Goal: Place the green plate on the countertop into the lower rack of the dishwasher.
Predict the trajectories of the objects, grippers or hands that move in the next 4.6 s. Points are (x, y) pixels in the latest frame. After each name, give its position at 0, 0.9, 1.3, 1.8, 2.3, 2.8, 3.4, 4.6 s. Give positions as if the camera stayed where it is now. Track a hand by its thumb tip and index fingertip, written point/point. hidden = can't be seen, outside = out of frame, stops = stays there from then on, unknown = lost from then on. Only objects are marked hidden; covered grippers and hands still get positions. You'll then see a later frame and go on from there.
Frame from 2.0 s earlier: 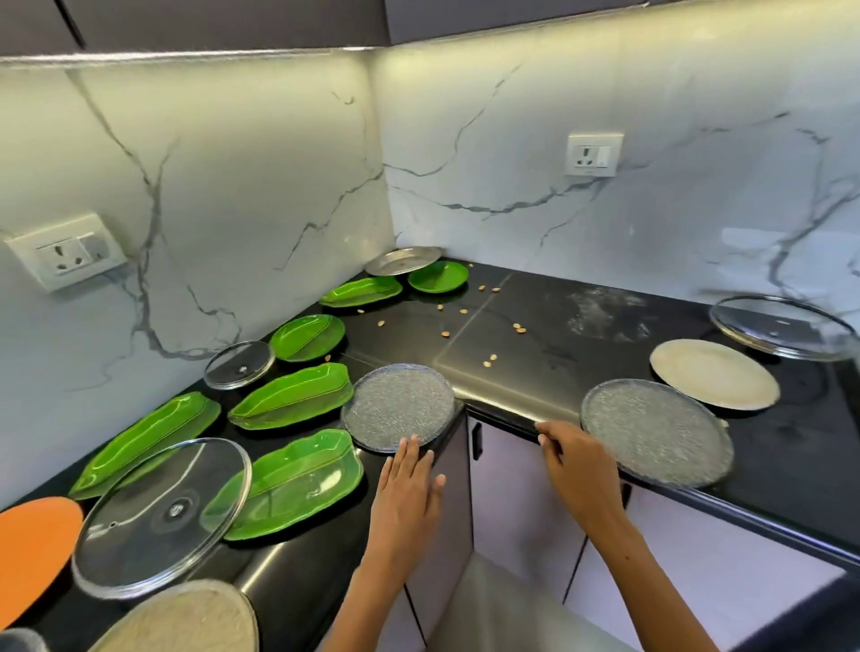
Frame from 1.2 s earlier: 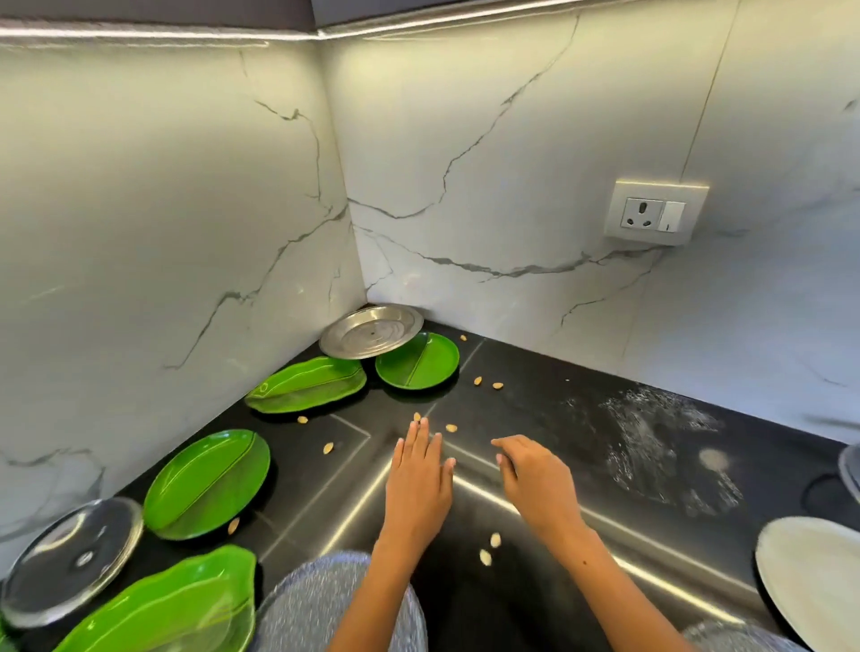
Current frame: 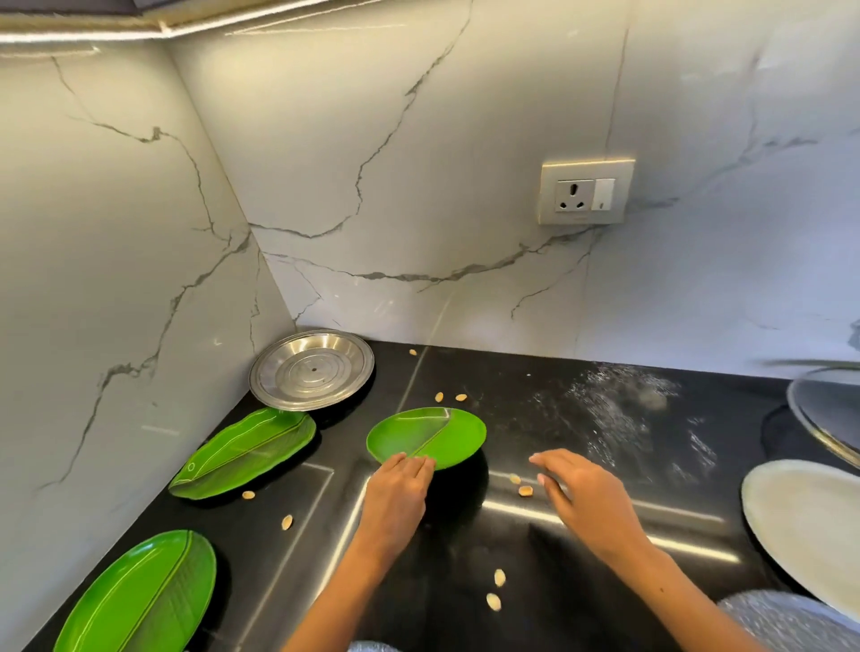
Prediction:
small round green plate: (426, 437) hidden outside outside outside outside outside outside

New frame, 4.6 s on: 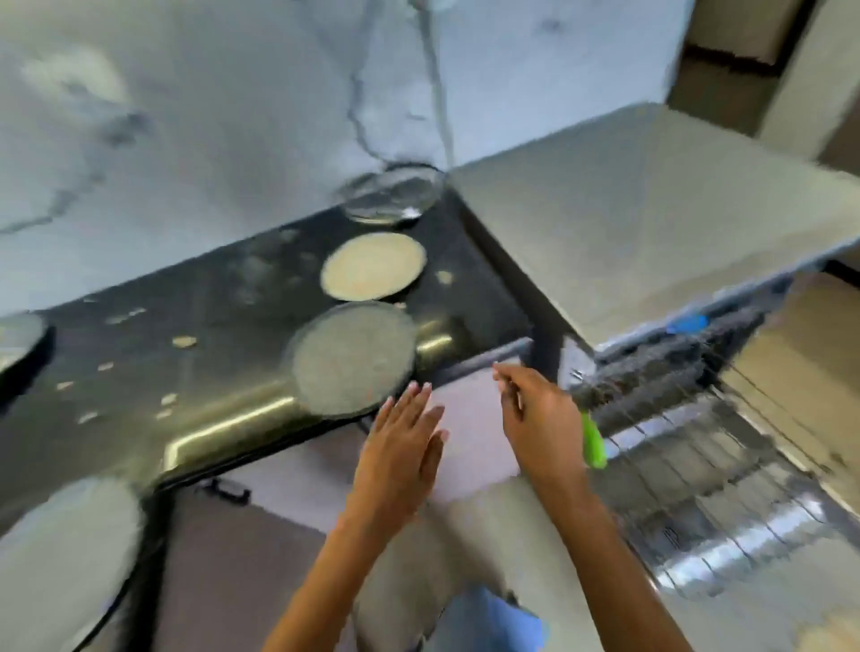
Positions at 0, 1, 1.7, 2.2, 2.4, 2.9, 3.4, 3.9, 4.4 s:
small round green plate: hidden outside outside (199, 354) (461, 354) (733, 451) (638, 421) (615, 418) (615, 415)
left hand: (436, 430)/(438, 417) outside outside (194, 393)/(212, 374) (409, 406)/(413, 355) (619, 495)/(618, 470) (575, 533)/(592, 507) (582, 525)/(593, 508) (592, 517)/(589, 509)
right hand: (504, 382)/(496, 370) outside outside (273, 363)/(272, 366) (519, 400)/(507, 394) (752, 501)/(745, 495) (642, 432)/(645, 426) (619, 424)/(619, 418) (617, 411)/(617, 406)

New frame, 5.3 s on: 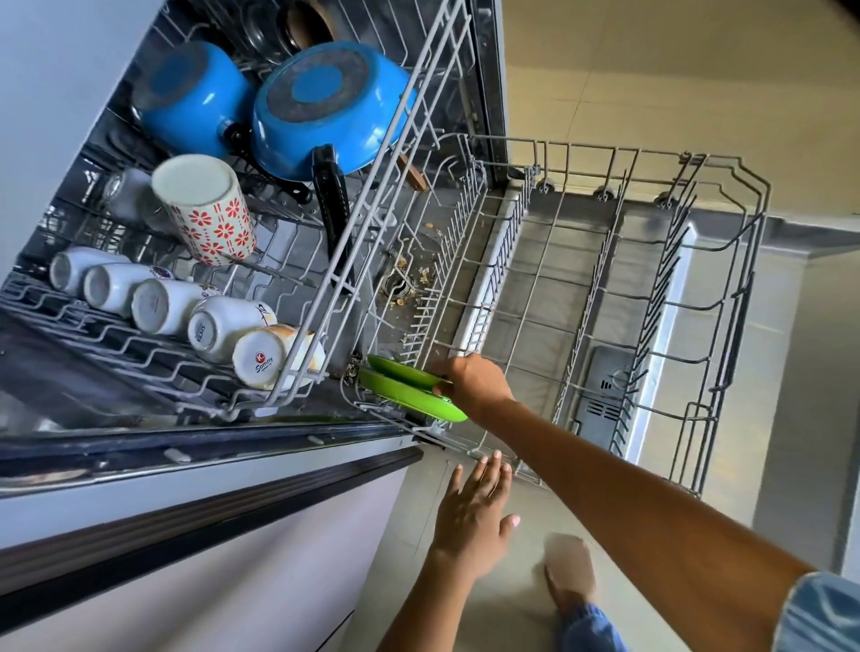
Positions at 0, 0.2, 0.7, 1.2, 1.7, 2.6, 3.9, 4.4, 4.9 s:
green leaf-shaped plate: hidden hidden hidden hidden hidden hidden hidden outside (545, 350)
left hand: (517, 543)/(504, 517) (513, 522)/(502, 492) outside unknown
right hand: (434, 381)/(431, 369) (489, 383)/(476, 383) outside/(483, 618) unknown

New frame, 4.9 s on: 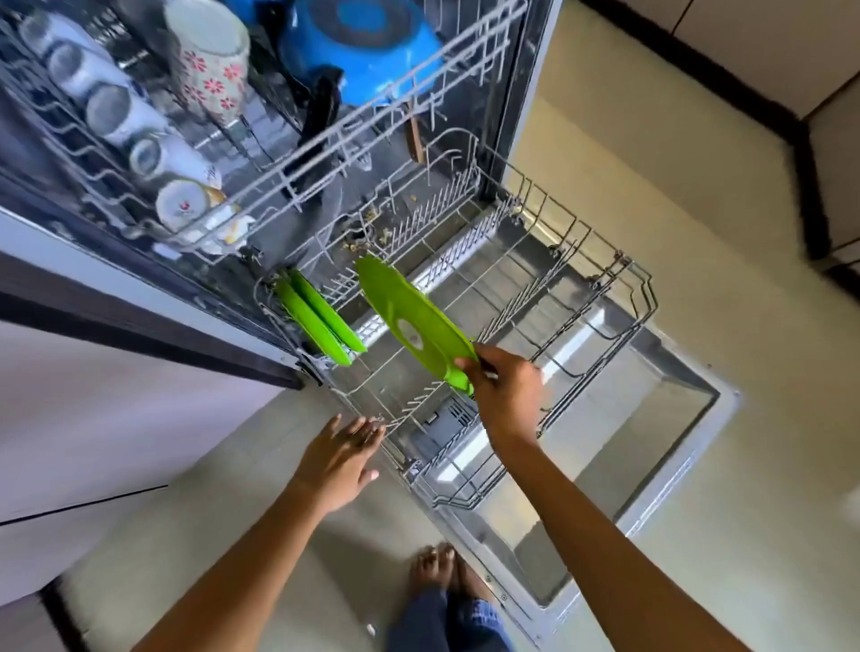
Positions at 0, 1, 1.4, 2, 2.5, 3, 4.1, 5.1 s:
green leaf-shaped plate: (417, 324) (345, 296) (353, 304) stops
left hand: (351, 518)/(366, 455) (375, 456)/(384, 413) (373, 456)/(383, 414) (368, 447)/(370, 415) unknown
right hand: (458, 357)/(456, 354) (384, 320)/(392, 333) (395, 326)/(387, 331) (418, 385)/(400, 371) unknown

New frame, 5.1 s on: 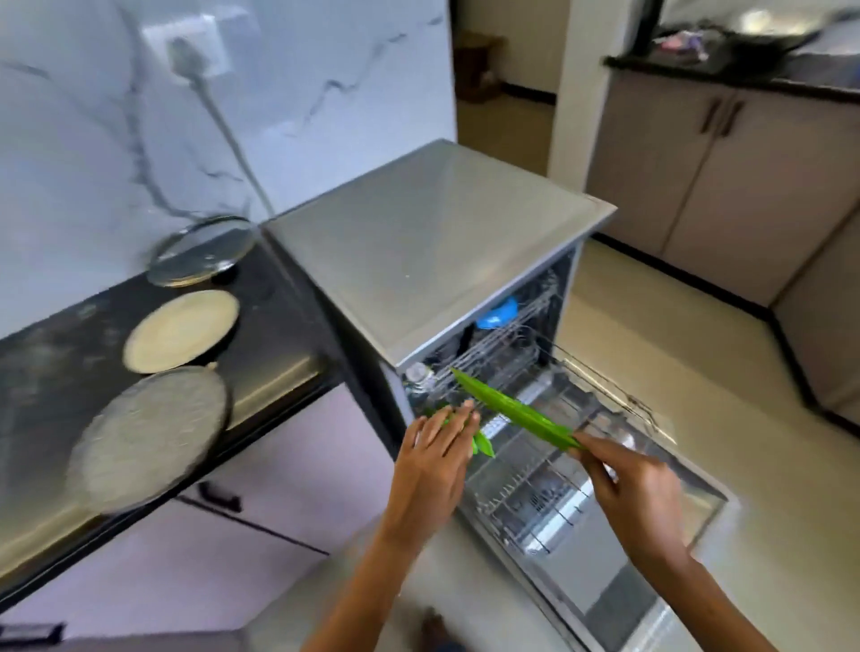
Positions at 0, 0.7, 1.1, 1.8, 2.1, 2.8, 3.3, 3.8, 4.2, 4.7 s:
green leaf-shaped plate: (519, 411) (516, 420) (492, 399) (486, 401) (485, 408) (481, 411) (476, 410) (482, 420) stops
left hand: (467, 446)/(475, 416) (487, 497)/(487, 475) (482, 495)/(482, 475) (482, 511)/(478, 505) (480, 501)/(476, 506) (479, 502)/(476, 507) (476, 510)/(471, 515) (475, 479)/(476, 482) (324, 496)/(320, 480) outside
right hand: (578, 455)/(570, 441) (539, 441)/(538, 435) (506, 414)/(507, 416) (500, 417)/(501, 418) (492, 436)/(489, 431) (501, 438)/(493, 433) (497, 434)/(487, 428) (514, 453)/(506, 444) (399, 451)/(388, 436) outside

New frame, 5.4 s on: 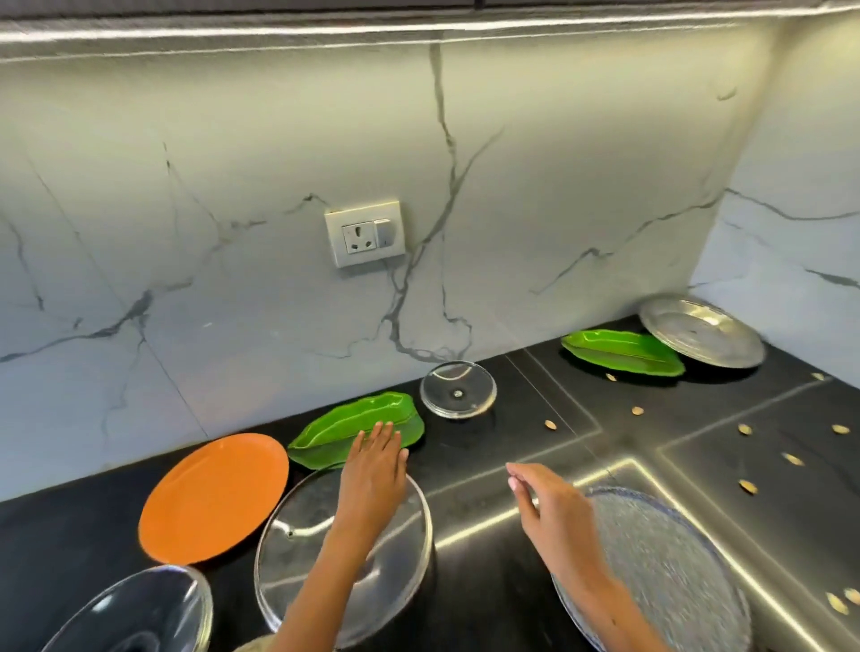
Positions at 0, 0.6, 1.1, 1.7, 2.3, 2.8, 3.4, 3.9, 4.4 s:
green leaf-shaped plate: (352, 429) (352, 425) (389, 400) outside hidden hidden hidden hidden hidden
left hand: (403, 452)/(396, 446) (395, 432)/(396, 432) (405, 420)/(419, 419) outside unknown
right hand: (515, 491)/(509, 474) (510, 473)/(505, 458) (546, 467)/(537, 450) outside unknown

